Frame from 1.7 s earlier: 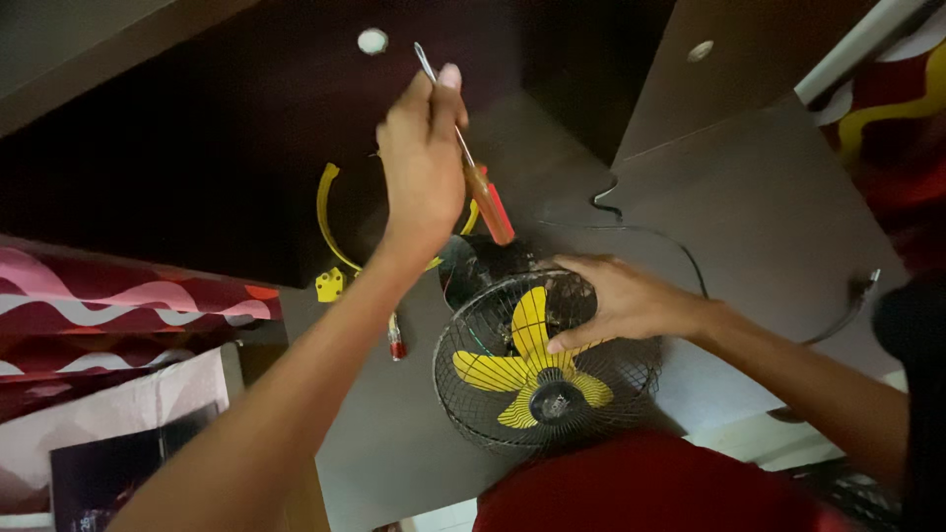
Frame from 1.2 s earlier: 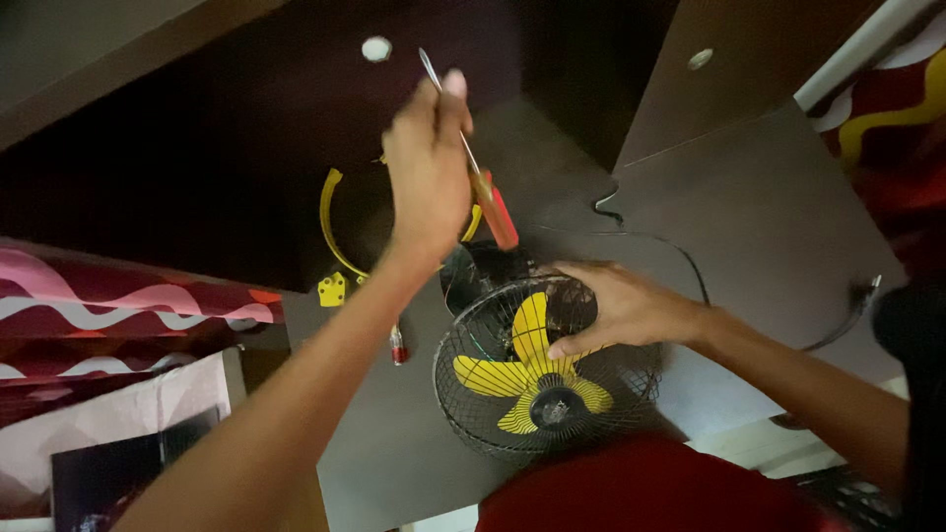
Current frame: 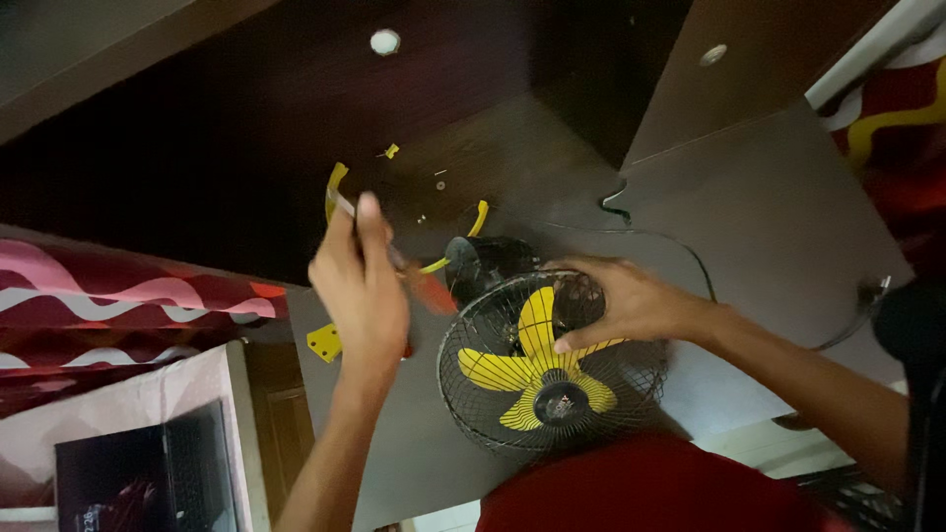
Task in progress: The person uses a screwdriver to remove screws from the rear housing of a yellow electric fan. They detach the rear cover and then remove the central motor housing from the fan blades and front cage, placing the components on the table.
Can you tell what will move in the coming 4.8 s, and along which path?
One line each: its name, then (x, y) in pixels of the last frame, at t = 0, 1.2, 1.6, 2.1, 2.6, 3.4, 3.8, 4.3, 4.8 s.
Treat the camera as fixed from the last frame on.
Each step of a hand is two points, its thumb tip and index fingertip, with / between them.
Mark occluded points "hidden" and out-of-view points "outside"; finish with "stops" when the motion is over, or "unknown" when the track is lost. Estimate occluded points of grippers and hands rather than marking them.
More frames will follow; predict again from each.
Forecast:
orange-handled screwdriver: (402, 266) hidden hidden hidden (365, 469) (361, 446) (361, 451) (367, 461) (391, 399)
caged fan with yellow blades and motor: (550, 362) (545, 339) (548, 317) (516, 314) (538, 344) (525, 339) (525, 333) (534, 335) (525, 341)
left hand: (367, 203)/(383, 234) (407, 390)/(404, 389) (411, 392)/(406, 384) (416, 386)/(408, 385) (436, 337)/(461, 370) (446, 329)/(461, 332) (449, 332)/(462, 331) (458, 331)/(460, 340) (402, 320)/(415, 316)
right hand: (561, 358)/(547, 271) (550, 334)/(561, 256) (552, 324)/(563, 220) (524, 384)/(514, 282) (556, 431)/(542, 358) (534, 433)/(500, 388) (524, 435)/(494, 383) (531, 430)/(497, 382) (505, 444)/(519, 370)

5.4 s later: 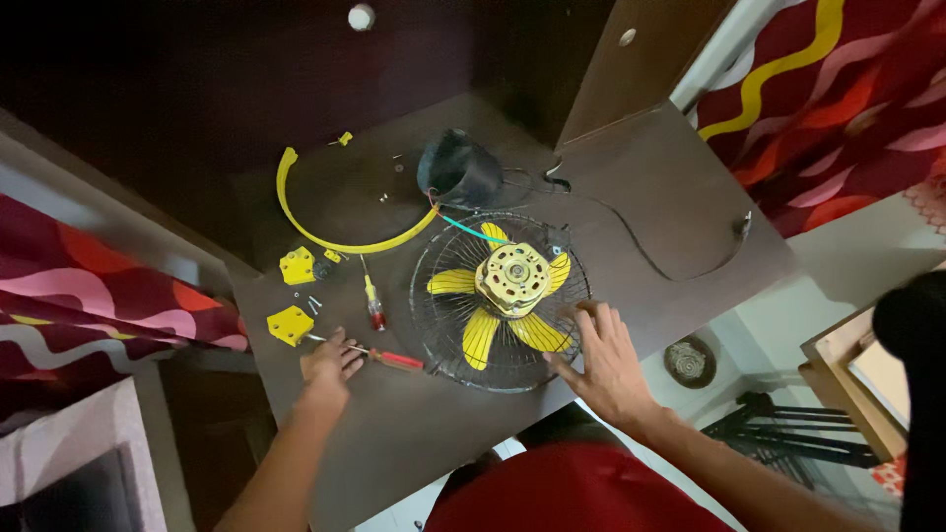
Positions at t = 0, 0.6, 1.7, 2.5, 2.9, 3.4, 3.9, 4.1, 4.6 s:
orange-handled screwdriver: (375, 355) (361, 342) stops
caged fan with yellow blades and motor: (504, 296) (485, 290) stops
black metal bracket: (556, 176) (556, 176) (542, 165) (563, 174) (552, 208) (503, 267) stops
small silver screw: (381, 198) (381, 198) (362, 195) (368, 196) (374, 244) (361, 298) (375, 324) (402, 322) (450, 295)
left hand: (342, 331)/(346, 335) (368, 342)/(365, 346) (355, 212)/(350, 207) (352, 227)/(359, 215) (383, 265)/(377, 265) (377, 303)/(372, 301) (395, 314)/(388, 309) (418, 314)/(412, 307) (462, 294)/(456, 282)
right hand: (547, 357)/(567, 312) (556, 325)/(586, 285) (532, 177)/(539, 156) (568, 171)/(560, 162) (556, 206)/(566, 187) (508, 267)/(523, 252) (505, 269)/(520, 260) (503, 269)/(519, 261) (524, 276)/(543, 269)

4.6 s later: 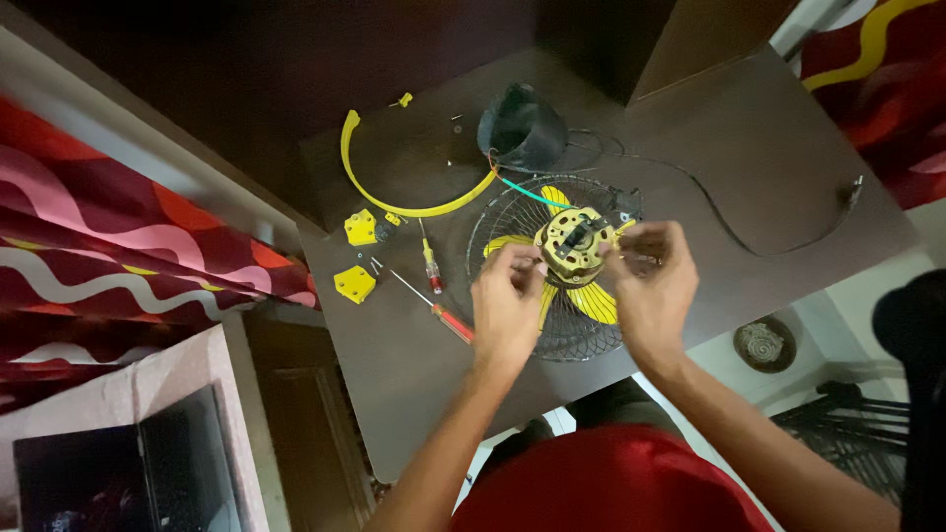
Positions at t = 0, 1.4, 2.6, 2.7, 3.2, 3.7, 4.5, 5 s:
small silver screw: (540, 263) (543, 257) (547, 258) (548, 253) (556, 241) (556, 244) stops
left hand: (541, 265)/(535, 252) (548, 264)/(541, 246) (549, 260)/(545, 253) (549, 256)/(545, 250) (552, 243)/(554, 238) (553, 245)/(552, 240) stops
right hand: (607, 249)/(629, 242) (623, 199)/(635, 199) (623, 210)/(637, 182) (610, 222)/(622, 178) (577, 243)/(574, 223) (578, 247)/(571, 230) stops

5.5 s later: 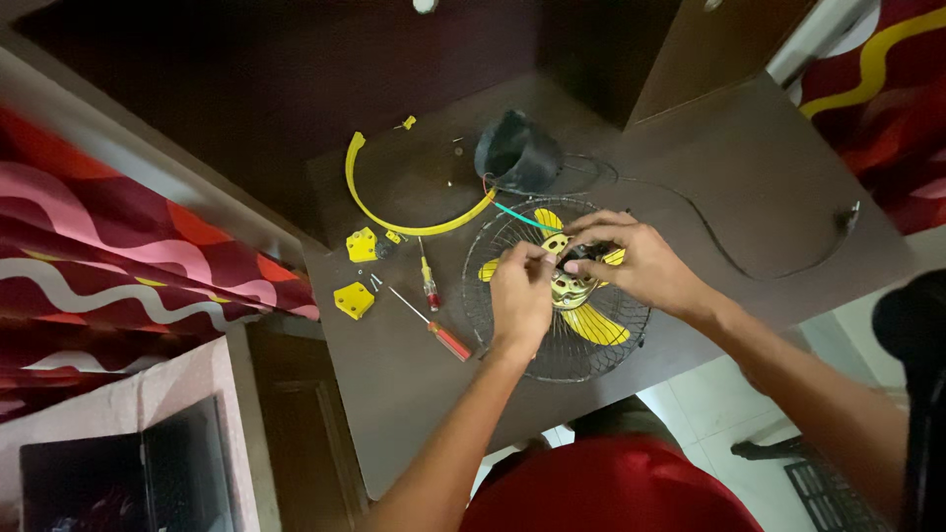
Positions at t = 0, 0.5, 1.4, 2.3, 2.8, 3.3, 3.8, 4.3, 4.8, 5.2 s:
black metal bracket: (579, 256) (570, 267) (577, 258) (556, 264) (557, 266) (565, 269) stops
small yellow and red tester screwdriver: (427, 278) (427, 278) (428, 266) (480, 269) (508, 278) (515, 282) (521, 279) (555, 255) (561, 248) hidden
left hand: (554, 259)/(547, 260) (511, 297)/(508, 296) (444, 286)/(426, 286) (482, 278)/(466, 286) (524, 274)/(499, 285) (531, 278)/(507, 287) (535, 276)/(512, 283) (554, 267)/(532, 256) (565, 253)/(534, 249) (546, 263)/(540, 244)
right hand: (570, 272)/(565, 253) (570, 296)/(570, 218) (558, 299)/(578, 229) (548, 312)/(545, 244) (548, 294)/(541, 255) (550, 288)/(547, 265) (551, 291)/(549, 265) (553, 294)/(550, 260) (554, 293)/(549, 259) (554, 295)/(552, 273)

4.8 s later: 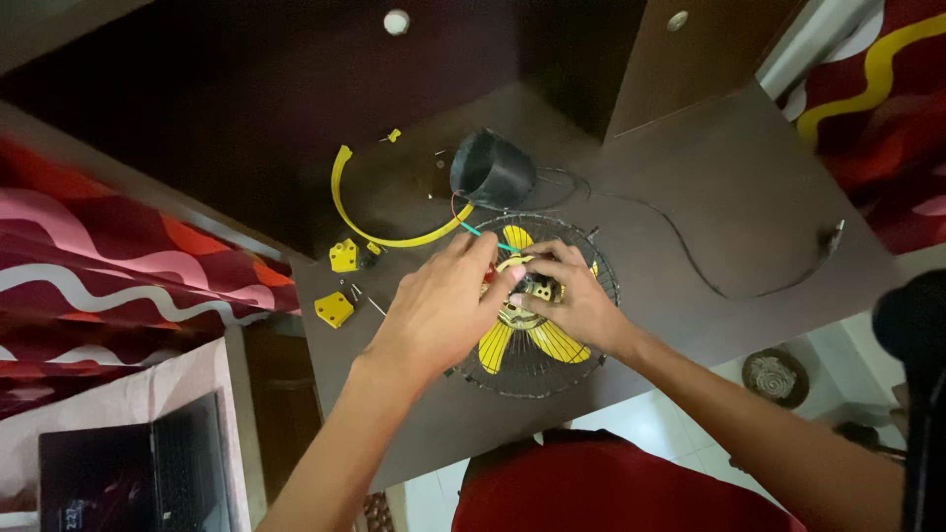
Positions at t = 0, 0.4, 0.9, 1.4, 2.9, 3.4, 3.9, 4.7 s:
left hand: (509, 275)/(484, 269) (490, 284)/(488, 266) (490, 283)/(484, 265) (500, 273)/(476, 268) (498, 274)/(490, 268) (500, 272)/(491, 265) (499, 287)/(500, 254) (498, 277)/(489, 246)

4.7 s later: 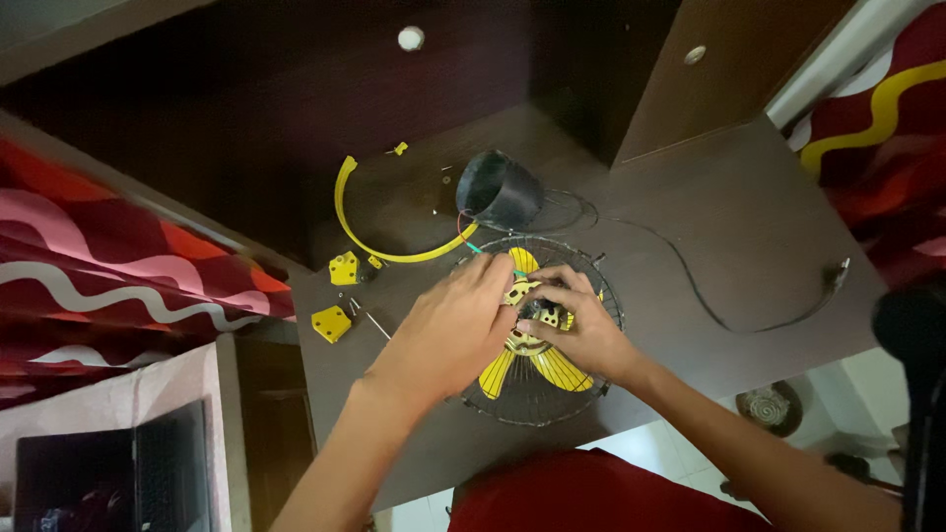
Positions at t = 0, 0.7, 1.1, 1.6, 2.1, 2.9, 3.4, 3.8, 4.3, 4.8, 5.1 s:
left hand: (511, 310)/(502, 277) (509, 303)/(485, 299) (505, 298)/(486, 274) (503, 297)/(487, 284) (510, 299)/(492, 282) (504, 306)/(479, 301) (503, 324)/(492, 303) (506, 315)/(482, 310) (499, 315)/(477, 310) (500, 314)/(484, 300) (509, 303)/(481, 302)

